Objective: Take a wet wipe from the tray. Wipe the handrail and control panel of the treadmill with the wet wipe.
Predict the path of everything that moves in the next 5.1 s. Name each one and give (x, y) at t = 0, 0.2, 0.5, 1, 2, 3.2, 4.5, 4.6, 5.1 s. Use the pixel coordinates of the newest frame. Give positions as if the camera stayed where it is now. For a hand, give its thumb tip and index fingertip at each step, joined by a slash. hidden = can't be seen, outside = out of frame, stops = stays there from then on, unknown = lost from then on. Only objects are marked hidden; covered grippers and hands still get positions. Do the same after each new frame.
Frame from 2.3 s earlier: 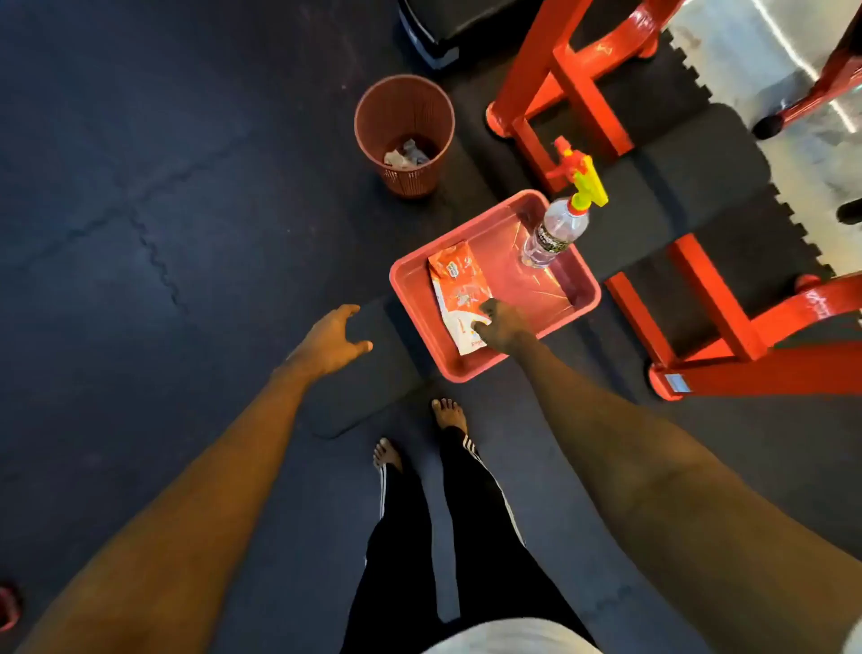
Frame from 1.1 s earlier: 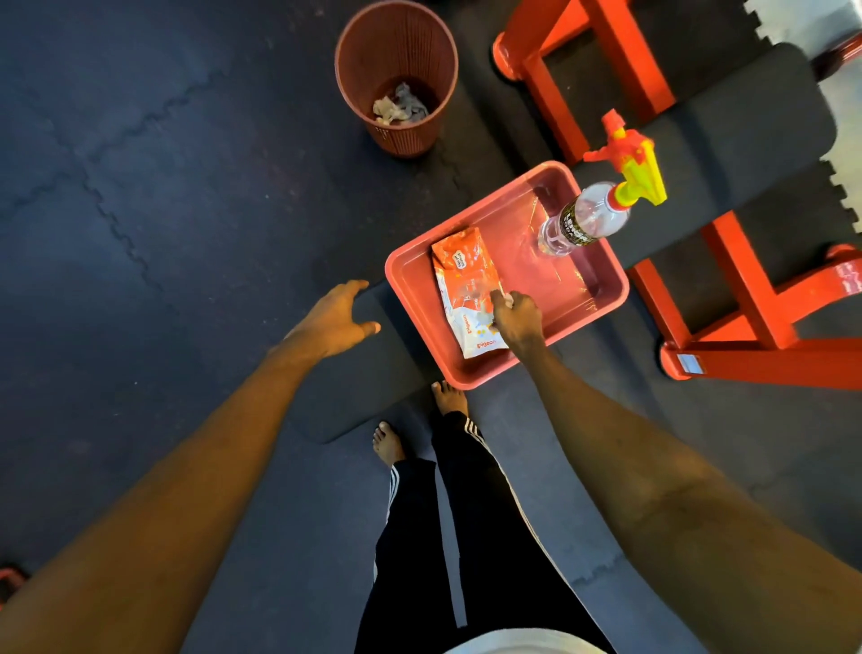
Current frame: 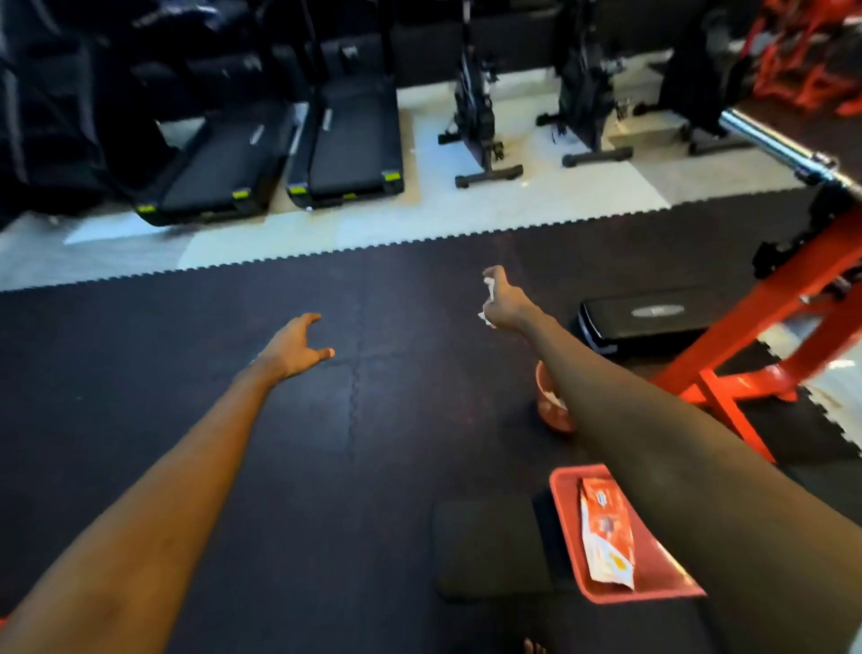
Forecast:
white wet wipe: (488, 302) (408, 256) (332, 175) (267, 86) (172, 15) outside outside outside outside
left hand: (325, 352)/(308, 316) (246, 318)/(226, 281) (133, 255)/(108, 217) (74, 146)/(45, 115) (47, 65)/(26, 42) (65, 18)/(53, 3) (89, 14)/(80, 5) stops
right hand: (486, 306)/(484, 280) (420, 252)/(411, 244) (339, 165)/(333, 169) (267, 81)/(261, 87) (167, 15)/(170, 3) outside outside outside outside

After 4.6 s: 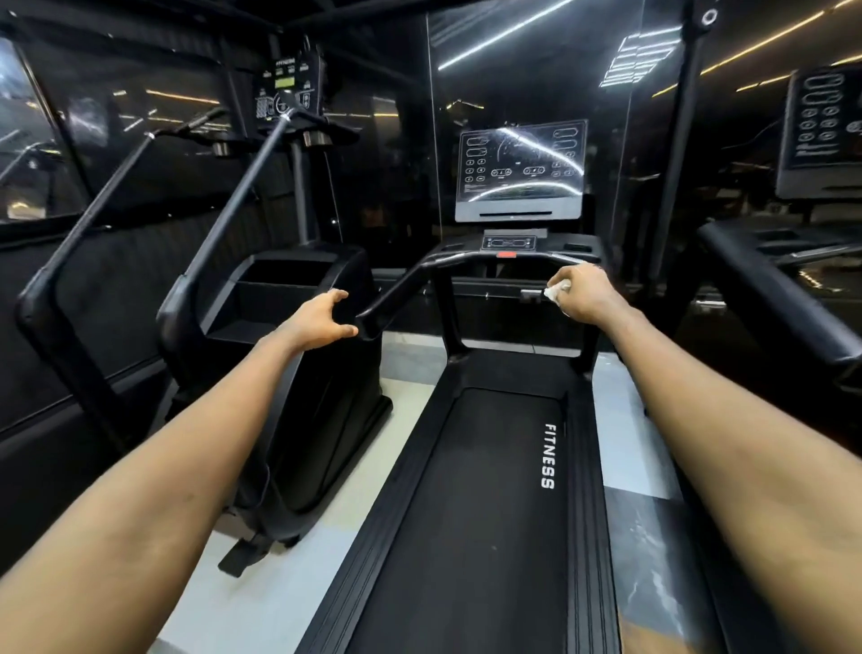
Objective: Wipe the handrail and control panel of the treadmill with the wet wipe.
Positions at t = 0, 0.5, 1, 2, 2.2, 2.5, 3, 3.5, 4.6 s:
white wet wipe: (556, 290) (471, 241) (436, 229) (373, 298) (366, 300) (363, 299) (362, 298) (362, 302) (354, 321)
left hand: (356, 330)/(343, 294) (344, 277)/(334, 258) (346, 266)/(335, 255) (346, 323)/(348, 318) (347, 326)/(350, 319) (347, 331)/(351, 321) (352, 323)/(353, 326) (356, 314)/(354, 326) (348, 332)/(350, 337)
right hand: (559, 290)/(544, 291) (474, 241)/(467, 245) (440, 228)/(433, 233) (374, 297)/(370, 300) (366, 304)/(365, 305) (356, 309)/(360, 305) (364, 302)/(359, 300) (368, 300)/(362, 303) (356, 316)/(356, 322)

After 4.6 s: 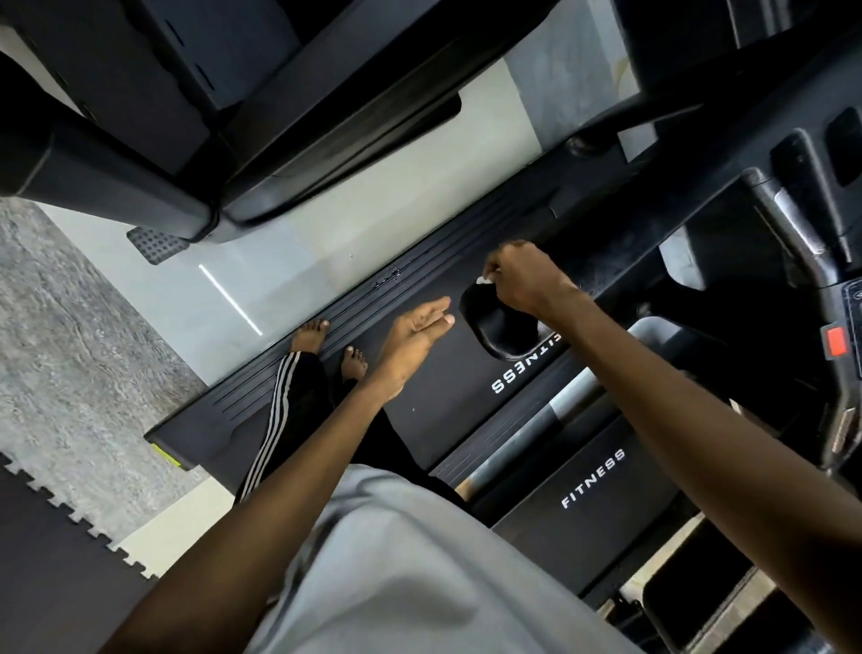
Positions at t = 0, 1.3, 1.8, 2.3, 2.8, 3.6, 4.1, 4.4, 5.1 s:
white wet wipe: (485, 279) (576, 285) (557, 331) (541, 345) (531, 347) (544, 327) (544, 321) (560, 307) (605, 301)
left hand: (450, 324)/(448, 305) (504, 322)/(496, 291) (507, 325)/(501, 292) (520, 346)/(520, 303) (543, 364)/(526, 299) (544, 360)/(533, 299) (557, 355)/(547, 302) (554, 354)/(540, 298) (556, 346)/(542, 286)
right hand: (497, 280)/(487, 283) (586, 286)/(578, 283) (559, 337)/(556, 336) (533, 350)/(535, 346) (525, 347)/(533, 345) (535, 330)/(545, 327) (539, 319)/(549, 320) (553, 311)/(559, 307) (602, 315)/(603, 303)

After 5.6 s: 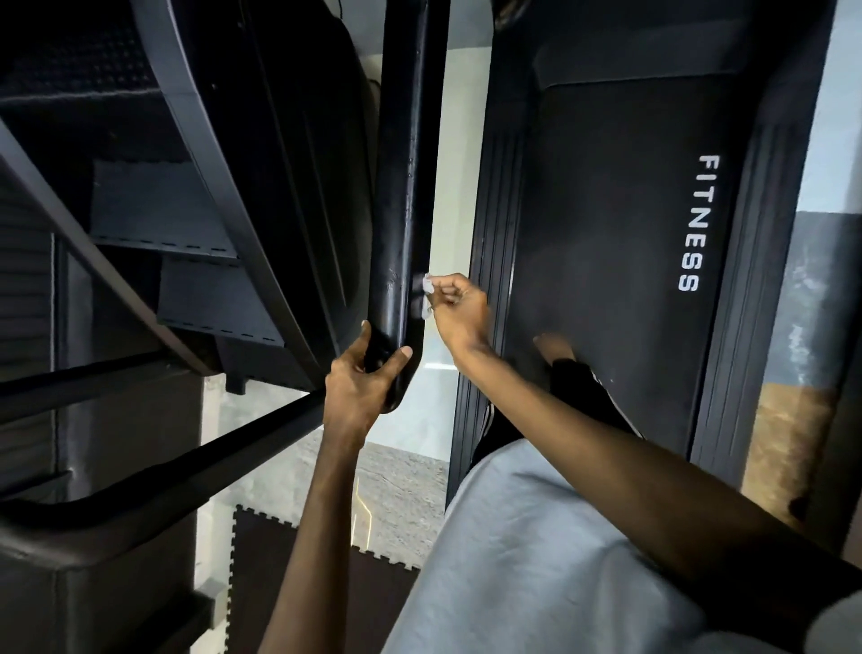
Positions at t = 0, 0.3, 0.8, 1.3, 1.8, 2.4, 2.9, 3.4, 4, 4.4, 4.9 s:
white wet wipe: (427, 293) (420, 277) (381, 273) (371, 295) (361, 291) (364, 312) (366, 310) (359, 297) (380, 275) (422, 263) (429, 242)
left hand: (413, 346)/(366, 324) (416, 348)/(369, 326) (403, 350)/(366, 331) (391, 358)/(370, 346) (363, 366)/(371, 349) (363, 375)/(367, 358) (357, 378)/(366, 349) (367, 371)/(364, 344) (391, 359)/(354, 318) (403, 347)/(360, 305) (409, 315)/(367, 277)
right hand: (429, 287)/(428, 284) (426, 278)/(422, 272) (393, 277)/(385, 278) (390, 290)/(385, 291) (362, 292)/(364, 285) (359, 302)/(367, 305) (363, 300)/(371, 303) (362, 295)/(359, 293) (390, 285)/(385, 280) (420, 270)/(419, 266) (431, 247)/(429, 238)

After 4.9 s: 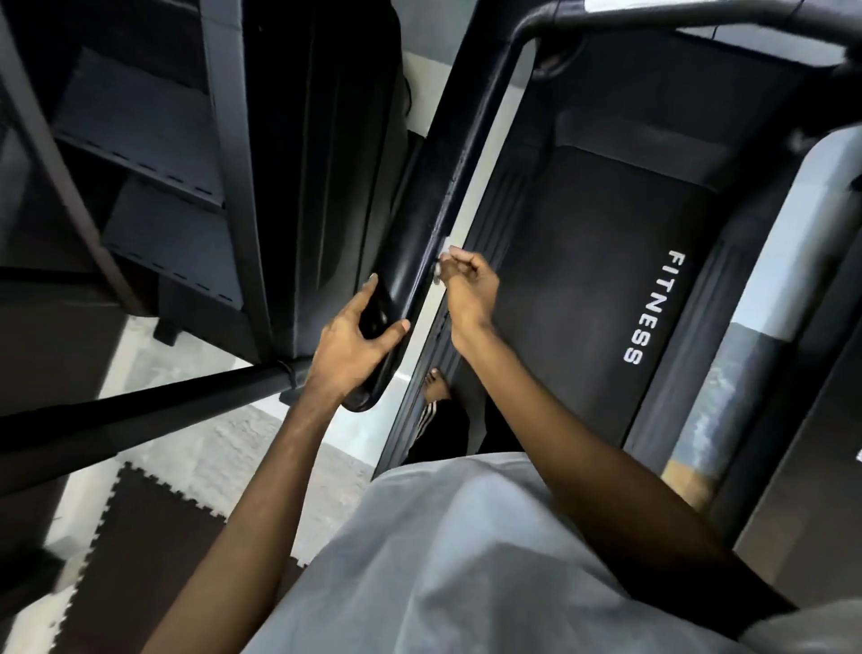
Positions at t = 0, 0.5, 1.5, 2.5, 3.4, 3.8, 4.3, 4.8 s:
white wet wipe: (443, 259) (447, 249) (413, 225) (396, 225) (379, 247) (373, 256) (379, 258) (378, 235)
left hand: (410, 325)/(376, 275) (417, 317)/(389, 264) (417, 305)/(376, 276) (387, 314)/(369, 291) (362, 326)/(361, 311) (358, 323)/(356, 304) (362, 327)/(362, 307) (364, 334)/(359, 304)
right hand: (442, 264)/(444, 256) (449, 251)/(448, 248) (432, 219)/(422, 207) (398, 252)/(391, 229) (350, 293)/(379, 280) (378, 244)/(369, 250) (380, 247)/(382, 250) (384, 229)/(381, 231)

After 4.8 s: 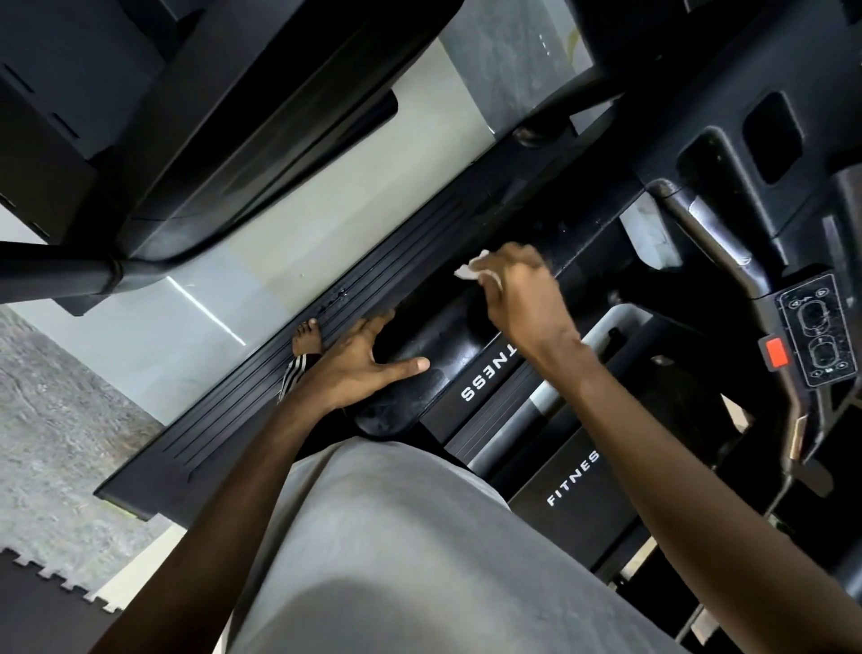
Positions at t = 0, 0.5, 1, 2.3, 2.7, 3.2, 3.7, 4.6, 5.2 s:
white wet wipe: (475, 270) (422, 320) (479, 290) (507, 308) (519, 289) (568, 269) (561, 240) (499, 240) (472, 231)
left hand: (427, 366)/(396, 311) (414, 411)/(378, 323) (456, 391)/(409, 309) (497, 344)/(487, 283) (512, 343)/(495, 284) (511, 335)/(486, 271) (517, 329)/(460, 265) (502, 300)/(438, 271) (484, 301)/(428, 272)
right hand: (492, 273)/(476, 265) (431, 333)/(419, 318) (497, 302)/(480, 288) (508, 305)/(513, 305) (519, 289)/(528, 287) (576, 277)/(569, 267) (570, 255)/(555, 238) (526, 235)/(502, 234) (495, 215)/(478, 213)

